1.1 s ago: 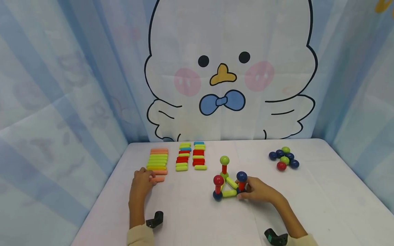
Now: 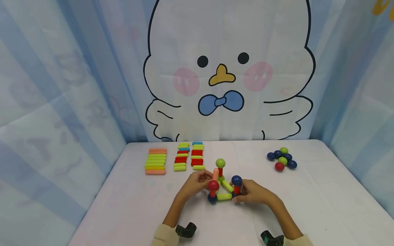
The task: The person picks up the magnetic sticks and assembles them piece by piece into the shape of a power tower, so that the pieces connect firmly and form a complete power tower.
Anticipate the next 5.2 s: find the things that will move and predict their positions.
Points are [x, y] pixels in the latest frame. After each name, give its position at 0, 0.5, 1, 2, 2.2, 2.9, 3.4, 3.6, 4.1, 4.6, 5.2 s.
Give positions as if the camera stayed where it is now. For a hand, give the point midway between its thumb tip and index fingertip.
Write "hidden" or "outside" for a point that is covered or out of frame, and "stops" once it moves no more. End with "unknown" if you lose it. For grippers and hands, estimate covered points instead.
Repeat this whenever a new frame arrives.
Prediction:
long pink magnetic stick: [215, 176] [215, 178] [215, 181] [221, 196] stops
long pink magnetic stick: [155, 172] [155, 172] [155, 172] [155, 172] [155, 172] [158, 173] [158, 178] [160, 179] [185, 174] [206, 177] [214, 182]
left hand: [214, 178] [217, 168] [219, 170] [209, 173] [201, 168] [158, 174] [159, 179] [160, 181] [188, 174] [208, 178] [212, 184]

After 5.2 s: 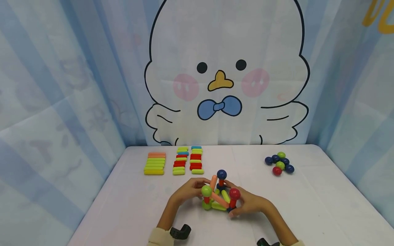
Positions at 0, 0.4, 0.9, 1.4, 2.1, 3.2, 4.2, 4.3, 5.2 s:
magnetic stick and ball tower: [220, 195] [221, 195] [220, 195] [220, 195] [220, 197] [221, 195] [222, 195] [222, 197] [220, 204]
long pink magnetic stick: [220, 200] [220, 200] [220, 200] [220, 200] [220, 202] [223, 200] [225, 199] [226, 201] [229, 201]
long pink magnetic stick: [213, 184] [216, 185] [215, 185] [215, 185] [217, 188] [215, 186] [216, 185] [216, 187] [215, 204]
long yellow magnetic stick: [154, 172] [154, 172] [154, 172] [154, 172] [154, 172] [154, 172] [153, 176] [153, 178] [193, 177]
left hand: [211, 187] [212, 189] [211, 190] [212, 190] [213, 191] [212, 191] [155, 176] [154, 177] [195, 175]
right hand: [227, 194] [228, 194] [231, 187] [229, 185] [228, 190] [230, 204] [231, 198] [230, 198] [229, 195]

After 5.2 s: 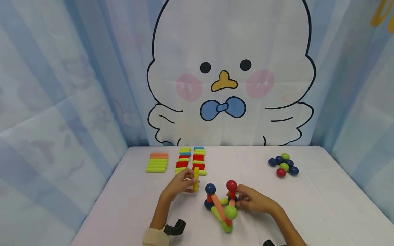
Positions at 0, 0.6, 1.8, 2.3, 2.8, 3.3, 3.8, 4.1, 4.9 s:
long pink magnetic stick: [219, 207] [218, 207] [218, 209] [218, 209] [217, 211] [215, 200] stops
long yellow magnetic stick: [196, 179] [217, 184] [221, 193] [222, 193] [222, 196] [225, 190] stops
short green magnetic stick: [181, 174] [181, 174] [181, 174] [181, 174] [183, 174] [181, 180] [211, 169] [216, 171] [226, 183]
left hand: [198, 177] [214, 186] [219, 185] [199, 177] [184, 175] [186, 179] [213, 167] [219, 169] [228, 182]
right hand: [233, 197] [231, 192] [230, 191] [233, 198] [231, 202] [233, 200] [232, 200] [233, 199] [236, 183]

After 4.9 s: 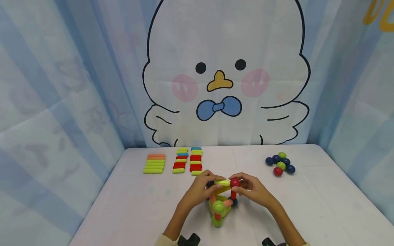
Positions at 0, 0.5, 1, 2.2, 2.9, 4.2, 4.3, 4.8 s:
magnetic stick and ball tower: [221, 200] [220, 199] [221, 199] [224, 189] stops
long pink magnetic stick: [227, 203] [227, 203] [227, 203] [225, 194] stops
long pink magnetic stick: [213, 200] [212, 198] [212, 197] [216, 181] stops
long yellow magnetic stick: [222, 190] [222, 190] [222, 189] [227, 183] stops
short green magnetic stick: [222, 182] [222, 183] [222, 182] [229, 176] stops
short green magnetic stick: [197, 173] [197, 173] [197, 173] [205, 170] [214, 175] [215, 178] stops
left hand: [224, 182] [213, 171] [196, 176] [206, 170] [215, 175] [204, 175] [199, 176] [189, 173]
right hand: [233, 183] [232, 190] [232, 198] [232, 195] stops

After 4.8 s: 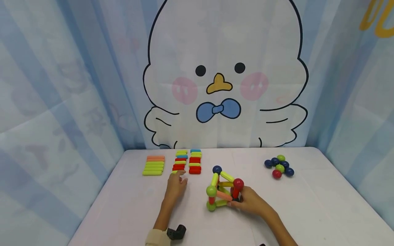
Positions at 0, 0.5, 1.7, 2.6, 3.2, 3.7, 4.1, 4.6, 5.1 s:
short green magnetic stick: [177, 173] [177, 178] [222, 182] [224, 187] stops
short red magnetic stick: [195, 172] [195, 172] [195, 172] [195, 172] [195, 172] [195, 172] [195, 172] [195, 176] [208, 159]
left hand: [188, 175] [179, 179] [222, 184] [224, 189] [219, 183] [199, 175] [194, 174] [196, 179] [210, 158]
right hand: [230, 197] [230, 197] [239, 181] [234, 188] [230, 198] stops

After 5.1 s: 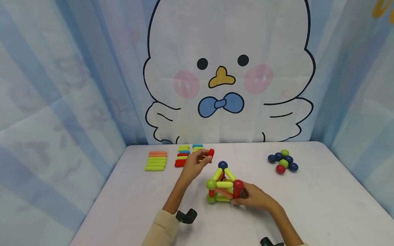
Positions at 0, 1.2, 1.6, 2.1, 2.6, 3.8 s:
short red magnetic stick: [210, 155] [224, 157] stops
short red magnetic stick: [198, 164] [198, 164] [198, 164] [198, 168] [206, 167] [213, 176]
left hand: [213, 154] [206, 158] [200, 165] [199, 168] [208, 167] [216, 176]

